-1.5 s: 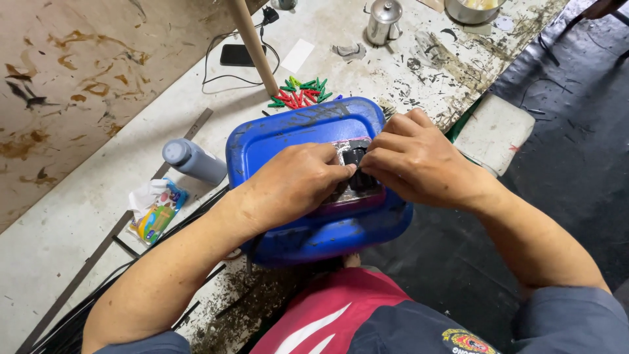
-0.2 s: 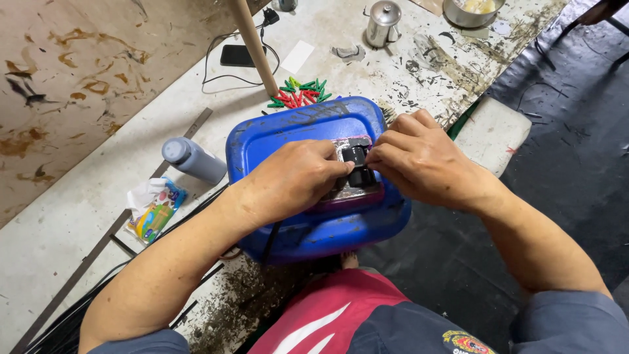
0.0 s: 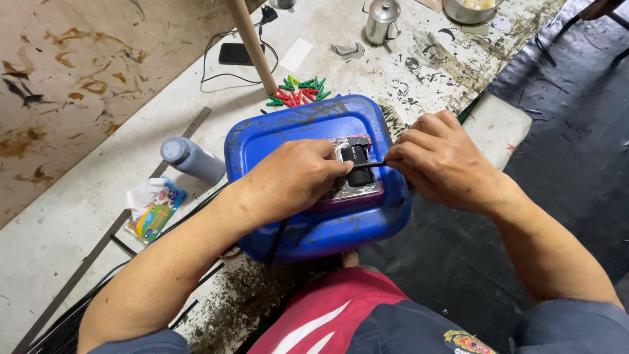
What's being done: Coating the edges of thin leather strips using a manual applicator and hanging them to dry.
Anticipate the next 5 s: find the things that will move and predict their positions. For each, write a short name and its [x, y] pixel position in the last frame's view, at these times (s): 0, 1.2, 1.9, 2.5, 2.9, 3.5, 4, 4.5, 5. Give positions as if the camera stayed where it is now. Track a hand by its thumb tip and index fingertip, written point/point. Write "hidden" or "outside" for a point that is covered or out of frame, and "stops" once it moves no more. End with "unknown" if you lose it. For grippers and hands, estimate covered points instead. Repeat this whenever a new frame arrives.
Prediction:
left hand: [335, 175]/[346, 175] [334, 175]/[343, 177] [335, 174]/[340, 178] [332, 174]/[335, 183] [334, 173]/[346, 174] [338, 172]/[343, 177] [333, 173]/[349, 175] [338, 173]/[343, 178] [336, 174]/[348, 176]
right hand: [385, 160]/[392, 157] [376, 163]/[384, 161] [389, 168]/[390, 161] [381, 163]/[390, 160] [406, 160]/[413, 158] [362, 165]/[368, 163] [402, 162]/[409, 158] [364, 165]/[365, 162] [382, 162]/[387, 159]

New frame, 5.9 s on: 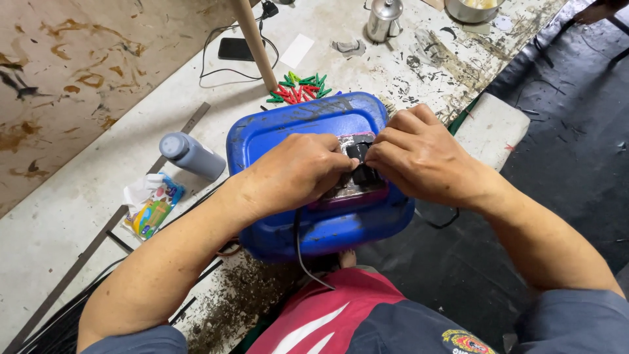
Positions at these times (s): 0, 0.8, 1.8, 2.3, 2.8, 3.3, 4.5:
thin black leather strip: [362, 163] [371, 162] [380, 160] [362, 163] [381, 162] [362, 163] [371, 164]
right hand: [367, 160]/[372, 158] [387, 162]/[390, 156] [408, 157]/[413, 153] [367, 162]/[370, 160] [409, 160]/[412, 155] [367, 163]/[370, 160] [387, 155]/[392, 162]

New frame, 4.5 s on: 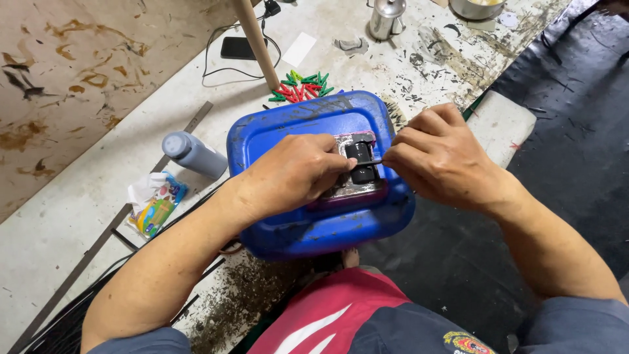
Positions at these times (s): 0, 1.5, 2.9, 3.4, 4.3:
thin black leather strip: [370, 163] [381, 162] [409, 163] [429, 167] outside
left hand: [343, 171]/[351, 173] [342, 178]/[365, 165] [350, 182]/[390, 150] [392, 185]/[378, 191] outside
right hand: [386, 154]/[391, 161] [394, 158]/[408, 156] [433, 161]/[440, 159] [441, 167]/[453, 172] outside

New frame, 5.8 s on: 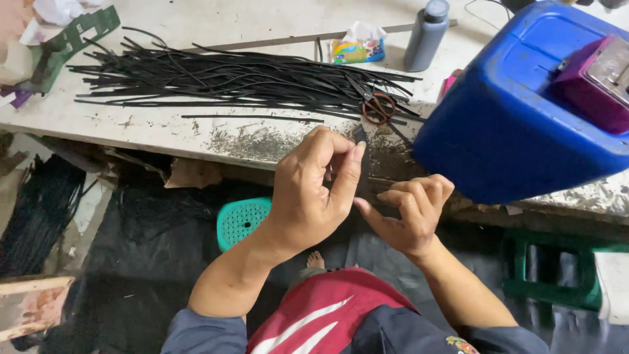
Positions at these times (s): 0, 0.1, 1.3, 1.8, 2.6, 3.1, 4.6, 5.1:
thin black leather strip: [366, 187] [359, 186] [264, 162] [223, 161] [192, 169] [198, 166] outside outside
left hand: [359, 149]/[351, 160] [351, 149]/[344, 159] [178, 133]/[174, 153] [88, 141]/[79, 162] outside outside [9, 17]/[20, 37] outside/[12, 4]
right hand: [358, 197]/[381, 201] [351, 193]/[374, 200] [298, 173]/[309, 182] [278, 167]/[283, 172] [253, 169]/[259, 171] [261, 167]/[266, 169] unknown

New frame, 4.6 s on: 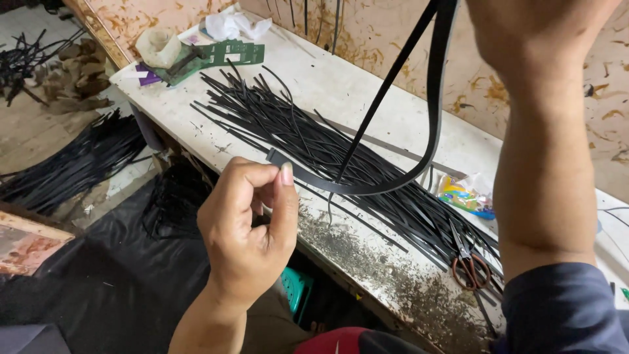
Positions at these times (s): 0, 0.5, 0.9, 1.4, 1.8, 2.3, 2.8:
thin black leather strip: [435, 79] [412, 2] outside outside outside outside outside
left hand: [286, 174]/[281, 191] [276, 114]/[273, 131] [260, 44]/[256, 57] outside outside outside outside

